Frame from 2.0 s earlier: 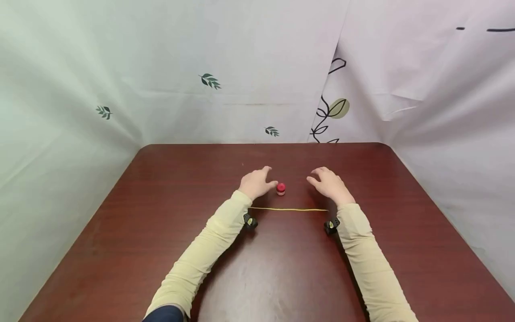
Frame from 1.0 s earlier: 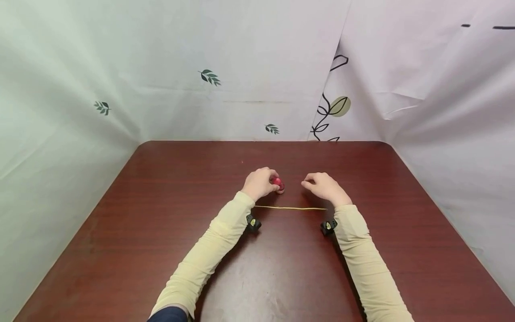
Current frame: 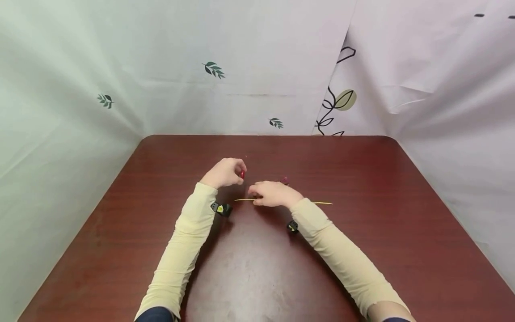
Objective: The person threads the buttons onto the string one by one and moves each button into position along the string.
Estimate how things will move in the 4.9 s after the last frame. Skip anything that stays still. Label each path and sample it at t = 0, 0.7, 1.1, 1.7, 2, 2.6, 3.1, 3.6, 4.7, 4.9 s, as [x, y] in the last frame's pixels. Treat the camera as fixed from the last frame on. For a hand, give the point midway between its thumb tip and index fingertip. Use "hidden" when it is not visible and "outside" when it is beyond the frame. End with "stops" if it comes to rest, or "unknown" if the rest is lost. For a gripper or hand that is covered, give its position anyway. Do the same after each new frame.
yellow string: [248, 199] [309, 203] [318, 204] [292, 197] stops
bright red button: [242, 174] [238, 171] [244, 171] [258, 174] [260, 172] [260, 171] [261, 172] [261, 174] [266, 171] [265, 171]
left hand: [239, 177] [236, 174] [242, 174] [257, 178] [260, 175] [259, 174] [260, 177] [261, 177] [264, 172] [263, 171]
right hand: [249, 202] [248, 203] [253, 196] [264, 178] [264, 176] [264, 177] [263, 178] [262, 178] [263, 174] [262, 174]

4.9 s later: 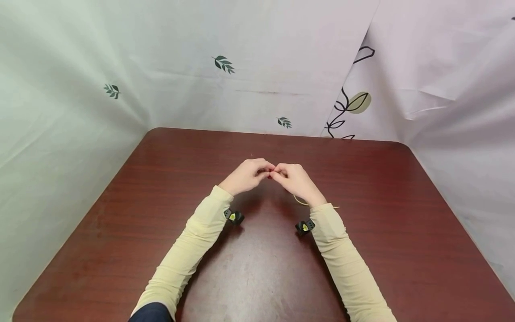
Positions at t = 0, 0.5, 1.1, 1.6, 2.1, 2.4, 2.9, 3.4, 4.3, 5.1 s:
yellow string: [298, 200] [303, 200] [312, 195] [316, 193] [290, 183] [286, 181] [286, 183] [288, 190] [293, 196] [292, 199]
bright red button: [271, 173] [275, 172] [280, 173] [289, 177] [298, 184] [307, 185] [314, 186] [318, 196] [314, 199] [314, 199]
left hand: [269, 173] [267, 171] [259, 167] [250, 165] [241, 174] [233, 172] [234, 175] [235, 183] [253, 181] [273, 175]
right hand: [269, 176] [275, 175] [282, 176] [292, 180] [301, 188] [310, 188] [316, 191] [321, 199] [313, 176] [275, 179]

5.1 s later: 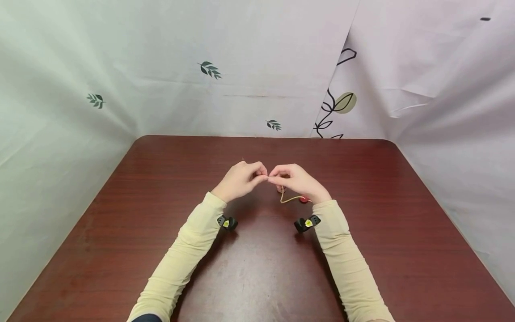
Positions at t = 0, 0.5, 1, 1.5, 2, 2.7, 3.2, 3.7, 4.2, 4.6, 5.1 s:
yellow string: [282, 201] [291, 200] [296, 202] [297, 204] [298, 205] [299, 207] [298, 206] [297, 203] stops
dark red button: [281, 185] [281, 185] [281, 185] [282, 184] [282, 185] [282, 175] [277, 170] [276, 168] [278, 170] stops
left hand: [263, 178] [268, 182] [277, 188] [282, 187] [282, 187] [282, 177] [277, 172] [276, 171] [277, 173] stops
right hand: [265, 182] [285, 177] [296, 175] [297, 177] [298, 178] [296, 180] [293, 179] [293, 176] [288, 177] [283, 179] [282, 180]

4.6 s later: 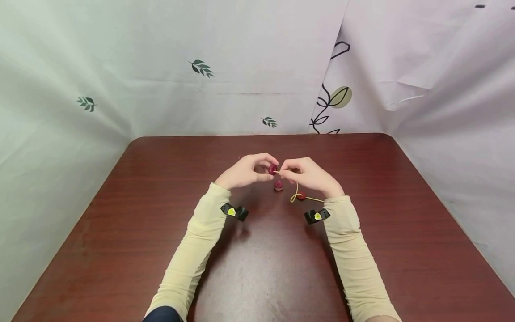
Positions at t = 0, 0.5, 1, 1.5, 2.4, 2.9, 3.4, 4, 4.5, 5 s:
yellow string: [291, 201] [291, 201] [290, 202] [290, 202] [291, 203] [291, 203] [295, 196] [291, 181] [286, 177] [280, 173]
dark red button: [273, 169] [274, 170] [275, 171] [277, 171] [281, 173] [281, 174] [284, 176] [293, 185] [297, 193] [298, 194]
left hand: [272, 173] [274, 175] [275, 176] [278, 175] [278, 170] [278, 168] [272, 159] [262, 147] [253, 141] [245, 136]
right hand: [278, 178] [278, 178] [277, 178] [279, 177] [278, 176] [280, 176] [285, 178] [296, 187] [300, 192] [302, 195]

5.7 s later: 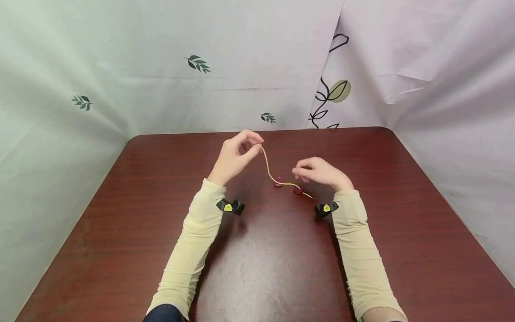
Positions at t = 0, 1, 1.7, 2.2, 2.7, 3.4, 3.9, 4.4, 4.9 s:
yellow string: [275, 182] [289, 187] [289, 190] [289, 190] [290, 192] stops
dark red button: [278, 180] [278, 180] [278, 180] [278, 181] [279, 181] [278, 174] [279, 167] stops
left hand: [257, 144] [273, 157] [278, 181] [277, 183] [278, 184] [278, 176] [278, 168] stops
right hand: [293, 175] [279, 158] [282, 162] stops

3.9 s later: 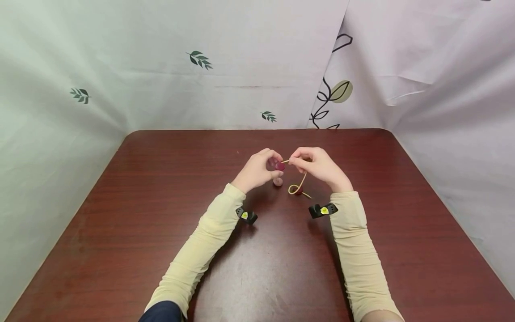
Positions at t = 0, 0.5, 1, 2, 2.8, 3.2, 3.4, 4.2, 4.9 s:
yellow string: [291, 193] [291, 194] [291, 194] [290, 195] [291, 195] [290, 195] [291, 195] [286, 183] [286, 171]
dark red button: [280, 166] [279, 164] [280, 164] [281, 164] [286, 162] [285, 163] [285, 163] [287, 170] [290, 179]
left hand: [279, 168] [279, 165] [279, 165] [280, 165] [282, 162] [279, 161] [279, 161] [274, 150] [269, 144]
right hand: [288, 164] [287, 165] [285, 165] [282, 166] [285, 163] [284, 163] [284, 163] [287, 170] [290, 180]

